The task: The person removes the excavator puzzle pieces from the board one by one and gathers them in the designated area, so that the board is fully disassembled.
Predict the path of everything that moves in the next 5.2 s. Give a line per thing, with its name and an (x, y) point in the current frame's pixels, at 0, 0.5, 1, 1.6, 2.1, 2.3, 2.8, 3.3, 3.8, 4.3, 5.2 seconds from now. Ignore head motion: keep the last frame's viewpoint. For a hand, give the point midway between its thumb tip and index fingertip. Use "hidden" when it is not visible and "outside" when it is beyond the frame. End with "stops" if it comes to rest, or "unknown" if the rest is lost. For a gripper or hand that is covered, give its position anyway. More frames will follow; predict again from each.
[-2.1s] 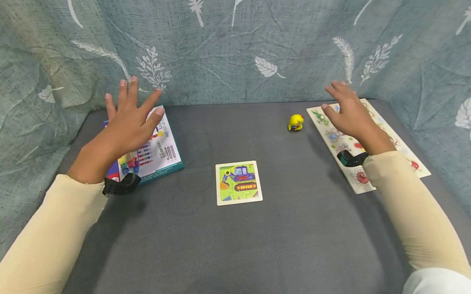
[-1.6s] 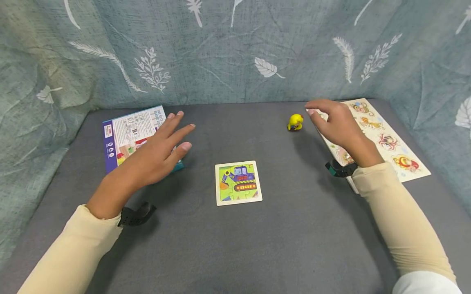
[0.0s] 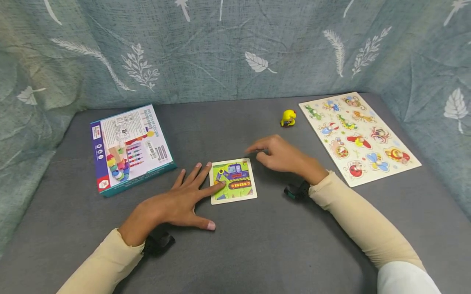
right hand: (242, 152) (221, 159) (213, 163) (211, 166) stops

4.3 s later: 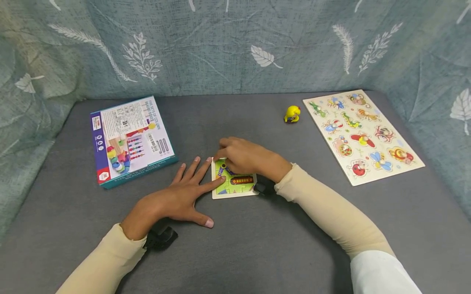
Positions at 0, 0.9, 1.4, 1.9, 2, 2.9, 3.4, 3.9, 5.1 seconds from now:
green corner puzzle piece with excavator arm joint: (220, 167) (220, 166) (221, 165) (222, 162) (224, 161) (238, 152) (249, 148) (259, 149) (262, 153)
right hand: (211, 159) (211, 161) (212, 161) (212, 159) (214, 156) (227, 147) (239, 143) (248, 144) (252, 148)

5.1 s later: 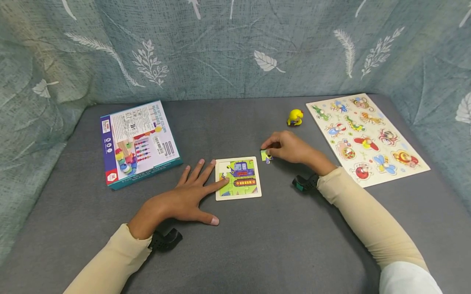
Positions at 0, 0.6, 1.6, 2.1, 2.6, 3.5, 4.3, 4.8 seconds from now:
right hand: (255, 150) (254, 146) (231, 159) (226, 162) (224, 163) stops

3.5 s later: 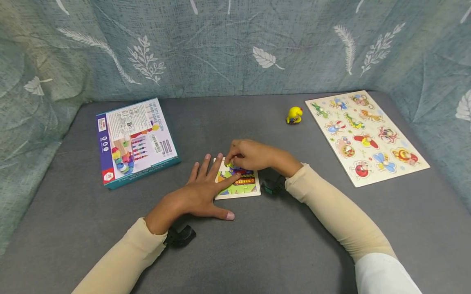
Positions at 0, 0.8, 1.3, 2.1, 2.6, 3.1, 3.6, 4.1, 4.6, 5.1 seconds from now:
green edge puzzle piece with blue cab window: (232, 166) (232, 165) (232, 165) (235, 162) (235, 163) (240, 161) (253, 156) (266, 152) (274, 151) (278, 151)
right hand: (220, 162) (221, 163) (220, 163) (225, 158) (225, 159) (230, 154) (242, 150) (255, 146) (264, 146) (267, 145)

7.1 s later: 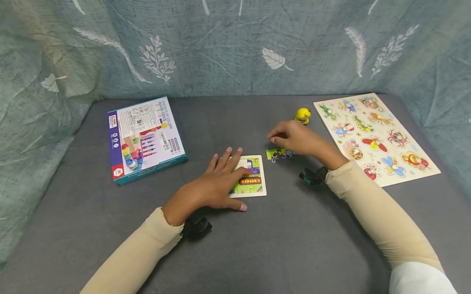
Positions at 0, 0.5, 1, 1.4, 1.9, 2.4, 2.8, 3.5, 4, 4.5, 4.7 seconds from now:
right hand: (260, 140) (249, 146) (242, 154) (241, 155) stops

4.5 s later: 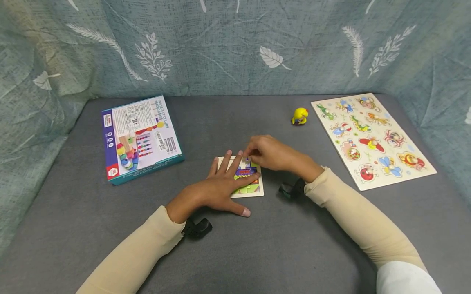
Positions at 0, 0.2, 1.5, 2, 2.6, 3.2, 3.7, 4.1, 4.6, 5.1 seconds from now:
green corner puzzle piece with cab rear: (252, 163) (252, 164) (254, 160) (271, 157) (286, 155) (301, 154) stops
right hand: (237, 158) (238, 158) (241, 155) (259, 152) (273, 150) (287, 147) (288, 148) (288, 147) (286, 147) (284, 145)

